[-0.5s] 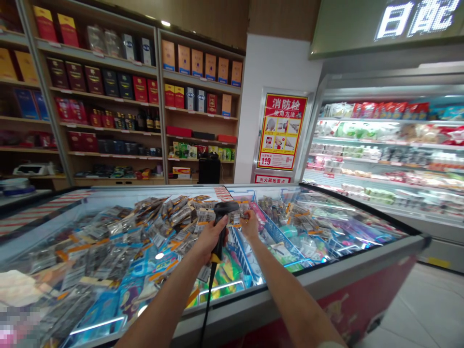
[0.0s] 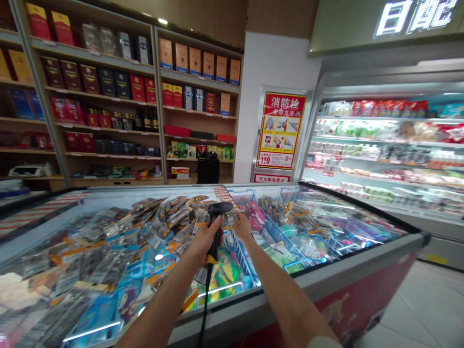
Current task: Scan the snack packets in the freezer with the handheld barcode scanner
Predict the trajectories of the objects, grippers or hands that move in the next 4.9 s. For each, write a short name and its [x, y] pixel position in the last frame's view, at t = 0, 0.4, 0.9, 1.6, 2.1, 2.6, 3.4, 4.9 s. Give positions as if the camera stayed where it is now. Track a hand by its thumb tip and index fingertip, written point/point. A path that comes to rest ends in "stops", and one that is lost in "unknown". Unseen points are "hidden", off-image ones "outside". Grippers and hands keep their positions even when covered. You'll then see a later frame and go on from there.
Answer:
black and yellow barcode scanner: [216, 224] [220, 224] [233, 227] [234, 226] [232, 223] [221, 223] [232, 218] [229, 220]
clear snack packet with orange edge: hidden hidden [300, 214] [272, 208] [248, 206] hidden hidden hidden
left hand: [223, 216]/[222, 228] [225, 217]/[225, 230] [240, 219]/[239, 231] [242, 219]/[239, 229] [239, 215]/[238, 226] [227, 215]/[227, 228] [237, 212]/[236, 222] [235, 215]/[234, 227]
right hand: [237, 222]/[234, 215] [238, 217]/[239, 209] [308, 223]/[308, 218] [272, 214]/[270, 211] [253, 215]/[252, 211] unknown

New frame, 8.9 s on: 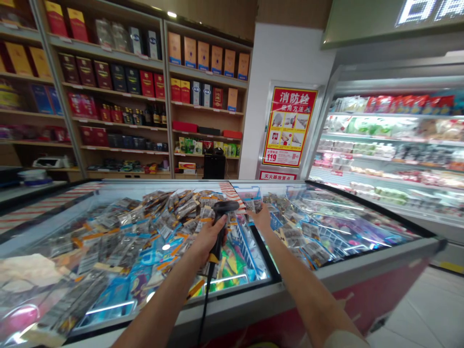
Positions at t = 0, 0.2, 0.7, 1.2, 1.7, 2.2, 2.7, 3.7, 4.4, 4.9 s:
clear snack packet with blue edge: [251, 207] [248, 207] [245, 208] [226, 217] hidden hidden hidden hidden hidden hidden
clear dark snack packet: hidden hidden hidden hidden hidden [271, 215] [271, 203] [242, 208] hidden hidden
right hand: [247, 210]/[257, 203] [242, 212]/[254, 204] [239, 213]/[250, 205] [229, 215]/[231, 209] [274, 242]/[279, 225] [274, 218]/[275, 209] [271, 208]/[276, 205] [241, 213]/[247, 210] [255, 219]/[256, 214] [263, 212]/[266, 209]

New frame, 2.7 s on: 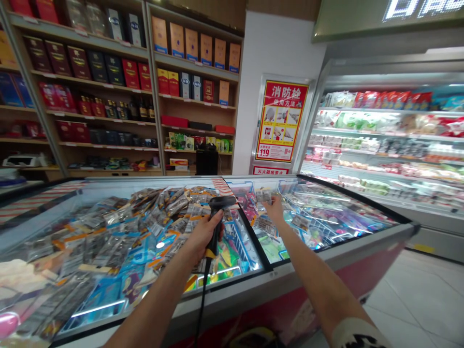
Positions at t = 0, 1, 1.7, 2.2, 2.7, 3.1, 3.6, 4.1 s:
clear dark snack packet: [263, 197] [235, 203] hidden hidden hidden hidden hidden hidden
clear snack packet with orange edge: hidden hidden hidden [255, 201] [244, 202] [236, 204] [231, 214] hidden
right hand: [264, 203]/[269, 199] [234, 209]/[240, 205] [248, 214]/[249, 209] [256, 207]/[259, 203] unknown

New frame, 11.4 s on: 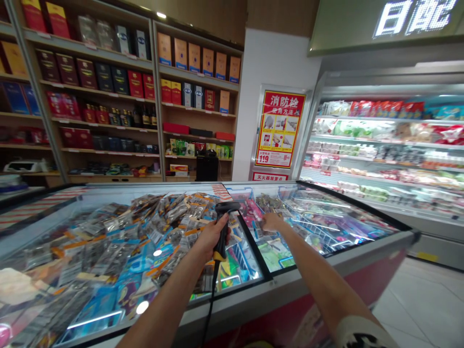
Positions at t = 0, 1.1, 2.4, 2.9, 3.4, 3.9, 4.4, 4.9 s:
black and yellow barcode scanner: [223, 223] [222, 217] [227, 221] [226, 220] [226, 221] [226, 219] [235, 221] [235, 222]
clear dark snack packet: [259, 225] [241, 213] hidden hidden hidden hidden hidden hidden
clear snack packet with blue edge: hidden hidden hidden [254, 212] [251, 211] [240, 214] hidden hidden
left hand: [229, 214]/[228, 226] [228, 210]/[230, 222] [233, 213]/[233, 226] [232, 212]/[232, 224] [233, 211]/[232, 225] [232, 211]/[232, 224] [239, 213]/[238, 225] [240, 213]/[241, 225]
right hand: [266, 228]/[262, 223] [246, 214]/[247, 213] unknown

